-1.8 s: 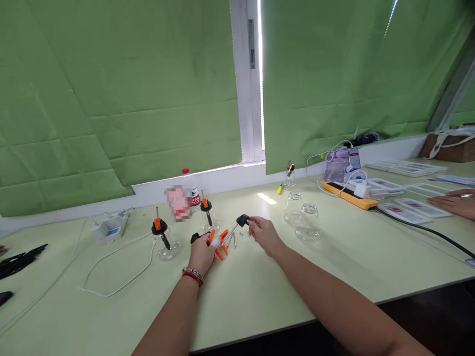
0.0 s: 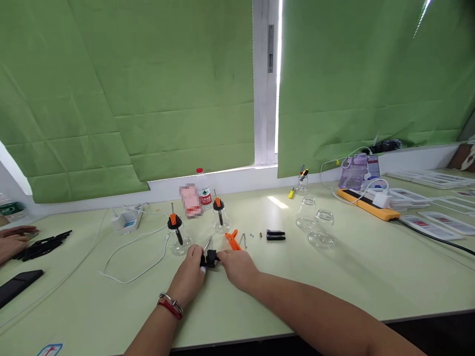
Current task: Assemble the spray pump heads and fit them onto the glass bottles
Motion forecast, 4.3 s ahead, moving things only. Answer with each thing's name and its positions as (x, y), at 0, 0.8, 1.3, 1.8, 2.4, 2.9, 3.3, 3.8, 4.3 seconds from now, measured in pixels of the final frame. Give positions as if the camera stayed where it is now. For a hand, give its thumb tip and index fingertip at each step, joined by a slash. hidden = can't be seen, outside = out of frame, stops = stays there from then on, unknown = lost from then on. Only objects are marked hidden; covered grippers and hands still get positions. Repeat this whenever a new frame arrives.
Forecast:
black pump head with metal nozzle: (212, 258) (214, 246) stops
glass spray bottle with orange trigger: (220, 215) (220, 215) (219, 215) (232, 268) (235, 281) stops
left hand: (198, 266)/(206, 256) (222, 219)/(214, 198) (222, 206)/(217, 194) (229, 234)/(234, 229) (242, 250)/(241, 248) stops
right hand: (225, 263)/(219, 262) (250, 252)/(233, 232) (268, 229)/(263, 218) (268, 219)/(267, 236) (258, 240)/(266, 247) (258, 238)/(262, 246) (257, 238)/(261, 245) (257, 240)/(262, 246) (260, 245)/(261, 242)

